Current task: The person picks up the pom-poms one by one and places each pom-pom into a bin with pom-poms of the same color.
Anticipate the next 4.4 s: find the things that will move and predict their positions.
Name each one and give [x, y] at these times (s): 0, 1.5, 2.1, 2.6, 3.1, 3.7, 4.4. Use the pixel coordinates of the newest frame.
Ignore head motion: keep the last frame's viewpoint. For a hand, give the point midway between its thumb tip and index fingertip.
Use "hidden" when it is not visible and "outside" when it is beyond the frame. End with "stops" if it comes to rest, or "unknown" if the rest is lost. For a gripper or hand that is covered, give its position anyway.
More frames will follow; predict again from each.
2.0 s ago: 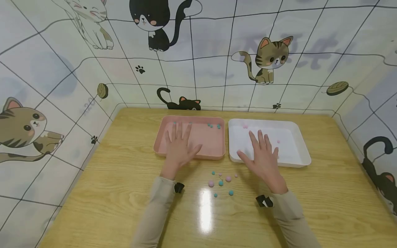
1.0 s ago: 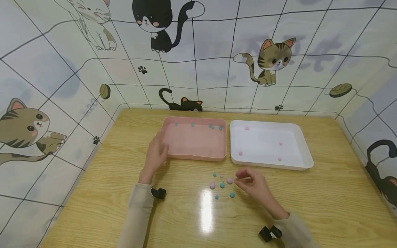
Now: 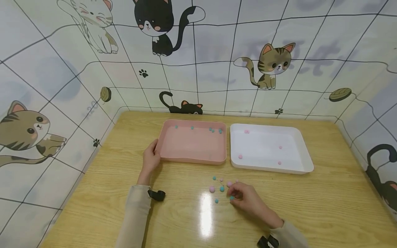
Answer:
large teal pom-pom: [232, 198] [229, 175] [224, 163] [219, 153] hidden hidden [187, 156]
left hand: [159, 144] [176, 158] stops
right hand: [233, 199] [231, 176] [226, 163] [221, 153] [217, 147] [209, 142] [206, 139]

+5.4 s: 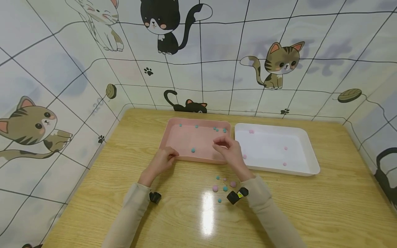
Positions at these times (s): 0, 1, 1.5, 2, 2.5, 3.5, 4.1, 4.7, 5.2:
large teal pom-pom: [225, 189] [225, 189] [225, 189] [224, 190] [224, 192] [221, 175] [219, 162] [217, 149] [216, 138]
right hand: [216, 143] [224, 170] [225, 183] [224, 189] [223, 194] [221, 176] [219, 162] [217, 148] [218, 137]

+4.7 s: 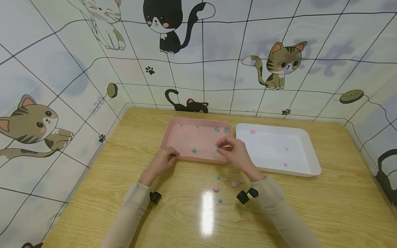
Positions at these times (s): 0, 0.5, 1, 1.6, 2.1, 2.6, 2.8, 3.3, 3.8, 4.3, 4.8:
large teal pom-pom: [218, 149] [218, 138] [218, 129] [214, 126] [192, 152] stops
right hand: [219, 148] [220, 137] [219, 128] [215, 124] [216, 125] [217, 129] [217, 131] [220, 139] [221, 152] [218, 164] [218, 174]

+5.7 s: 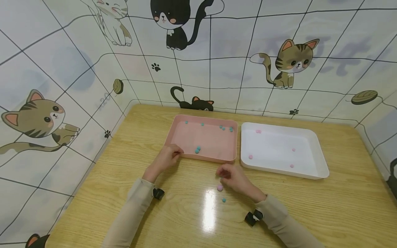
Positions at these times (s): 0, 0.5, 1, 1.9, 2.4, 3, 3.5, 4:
small teal pom-pom: hidden [221, 179] [221, 178] [220, 163] [218, 152] [218, 140] [220, 133] [218, 131]
right hand: [222, 178] [222, 180] [221, 179] [221, 163] [219, 152] [220, 139] [221, 132] [220, 129]

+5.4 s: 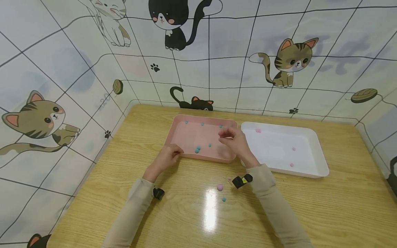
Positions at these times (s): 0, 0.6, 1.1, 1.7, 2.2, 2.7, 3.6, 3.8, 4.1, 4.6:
small teal pom-pom: [224, 199] [224, 199] [224, 199] [224, 199] [224, 199] [224, 199] [222, 200] [222, 201] [220, 200] [223, 181]
right hand: [222, 137] [223, 147] [225, 155] [227, 165] [227, 181] [225, 196] [223, 202] [224, 201] [223, 199] [225, 181]

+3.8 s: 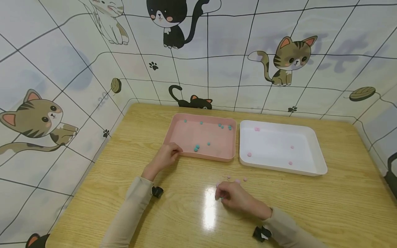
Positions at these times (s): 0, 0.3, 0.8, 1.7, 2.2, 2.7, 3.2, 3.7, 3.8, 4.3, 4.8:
small teal pom-pom: [221, 199] [220, 199] [222, 179] [221, 155] [217, 145] [214, 134] [214, 129] [214, 127] [200, 149] stops
right hand: [223, 200] [222, 198] [224, 180] [223, 155] [219, 144] [216, 134] [215, 128] [216, 126] [216, 126] [220, 126] [228, 132]

